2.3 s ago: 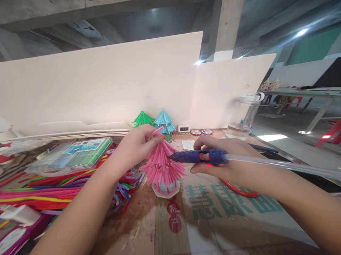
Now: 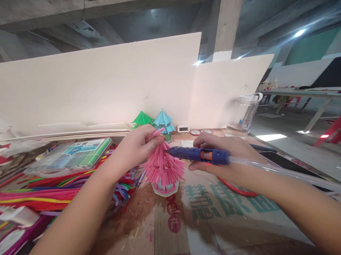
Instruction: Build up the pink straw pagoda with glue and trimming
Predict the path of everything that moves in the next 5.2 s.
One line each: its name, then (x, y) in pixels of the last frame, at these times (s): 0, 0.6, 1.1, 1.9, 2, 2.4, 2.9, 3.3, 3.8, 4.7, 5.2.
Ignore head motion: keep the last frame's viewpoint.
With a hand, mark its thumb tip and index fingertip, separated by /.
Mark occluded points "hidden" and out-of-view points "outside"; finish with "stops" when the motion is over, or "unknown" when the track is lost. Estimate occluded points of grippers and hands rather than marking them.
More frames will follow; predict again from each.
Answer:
blue hot glue gun: (200, 155) (198, 160) (197, 161) (200, 165) (200, 169) (208, 122) (195, 132) (194, 133) (194, 136) stops
pink straw: (158, 132) (158, 132) (158, 132) (158, 132) (157, 131) (150, 128) (135, 164) (147, 163) (165, 175) (177, 184) (194, 178)
left hand: (165, 136)/(162, 146) (163, 136)/(157, 146) (163, 136)/(157, 146) (162, 136)/(156, 146) (163, 136)/(158, 145) (156, 128)/(157, 131) (132, 114)/(142, 133) (148, 119)/(151, 113) (157, 125)/(157, 133) (170, 135)/(174, 136) (168, 136)/(174, 137)
right hand: (188, 164)/(195, 154) (188, 170)/(195, 158) (187, 173)/(195, 160) (190, 174)/(197, 161) (193, 174)/(198, 161) (202, 131)/(203, 138) (194, 135)/(195, 133) unknown

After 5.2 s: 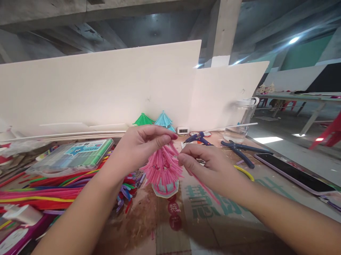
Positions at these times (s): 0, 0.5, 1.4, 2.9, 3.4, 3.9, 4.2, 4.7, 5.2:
pink straw: (196, 176) (189, 186) (178, 188) (176, 181) stops
left hand: (172, 137)/(176, 137) (163, 132)/(162, 133) (165, 138)/(161, 146) (163, 140)/(161, 146) (166, 139)/(165, 144) (166, 155)/(170, 141) (163, 153)/(168, 141) stops
right hand: (178, 155)/(186, 171) (177, 163)/(181, 173) (171, 169)/(176, 175) (173, 169)/(178, 172) (174, 162)/(176, 164) (172, 169)/(181, 168) (172, 167)/(181, 171) (167, 172)/(175, 176) (167, 169)/(177, 173)

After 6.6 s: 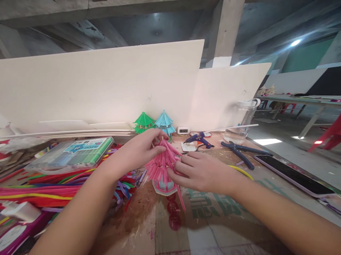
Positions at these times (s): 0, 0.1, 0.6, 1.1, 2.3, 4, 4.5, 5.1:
pink straw pagoda: (164, 167) (163, 167) (164, 168) (164, 167) (165, 167) (160, 164) (160, 165) (146, 151)
pink straw: (175, 179) (176, 179) (172, 181) (172, 180) (171, 179) (161, 182) (161, 182) (135, 180)
red and yellow handled scissors: (237, 169) (237, 169) (237, 169) (237, 169) (237, 169) (221, 177) (235, 168) (216, 182)
left hand: (164, 146)/(167, 142) (164, 146)/(167, 143) (166, 153)/(168, 143) (165, 150)/(168, 140) (165, 147)/(167, 140) (139, 176)/(143, 168) (155, 181)/(152, 187) (129, 160)/(132, 168)
right hand: (178, 173)/(175, 174) (178, 175)/(175, 176) (175, 175)/(173, 176) (178, 168)/(172, 166) (179, 162)/(172, 160) (225, 181)/(214, 172) (228, 178)/(218, 173) (212, 188)/(205, 186)

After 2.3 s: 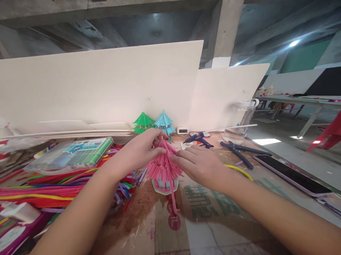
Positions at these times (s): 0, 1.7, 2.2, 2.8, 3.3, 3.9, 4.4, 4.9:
pink straw pagoda: (164, 167) (159, 164) (160, 165) (146, 151) (145, 151) (146, 152) (148, 154) (151, 155)
pink straw: (170, 178) (161, 182) (161, 182) (135, 180) (137, 178) (142, 191) (140, 190) (141, 192)
red and yellow handled scissors: (233, 169) (219, 176) (232, 166) (214, 180) (207, 180) (206, 185) (205, 185) (204, 183)
left hand: (164, 147)/(167, 140) (139, 176)/(143, 168) (154, 180)/(152, 187) (129, 160)/(132, 169) (125, 158)/(129, 164) (129, 162)/(131, 171) (130, 163)/(131, 173) (132, 164)/(134, 174)
right hand: (178, 162)/(172, 160) (224, 180)/(213, 172) (227, 178)/(217, 173) (211, 188)/(204, 186) (204, 187)/(196, 186) (205, 189)/(189, 187) (202, 189)/(191, 189) (204, 190)/(192, 187)

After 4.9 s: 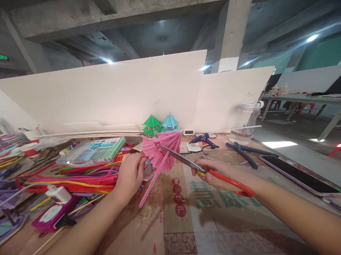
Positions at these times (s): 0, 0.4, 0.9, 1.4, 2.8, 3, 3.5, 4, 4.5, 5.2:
pink straw pagoda: (160, 152) (162, 153) (175, 163) (173, 162) (170, 164) (169, 164) (171, 163) (171, 164) (170, 164) (163, 153)
pink straw: (153, 180) (147, 188) (150, 213) (150, 213) (150, 213) (150, 213) (150, 213) (150, 213) (150, 213) (143, 226)
red and yellow handled scissors: (205, 172) (203, 171) (211, 158) (201, 165) stops
left hand: (145, 158)/(146, 166) (149, 159)/(151, 165) (164, 174)/(165, 179) (165, 176)/(165, 180) (169, 148)/(172, 143) (167, 148)/(170, 144) (172, 156)/(172, 133) (170, 152)/(172, 134) (171, 139)/(170, 140) (157, 127)/(157, 131)
right hand: (204, 177)/(196, 178) (193, 178)/(197, 179) (204, 159)/(203, 154) (203, 165)/(199, 158) (203, 165)/(197, 158) (204, 165)/(198, 158) (203, 165)/(198, 158) (203, 165)/(197, 157) (202, 162)/(199, 158) (155, 211)/(153, 210)

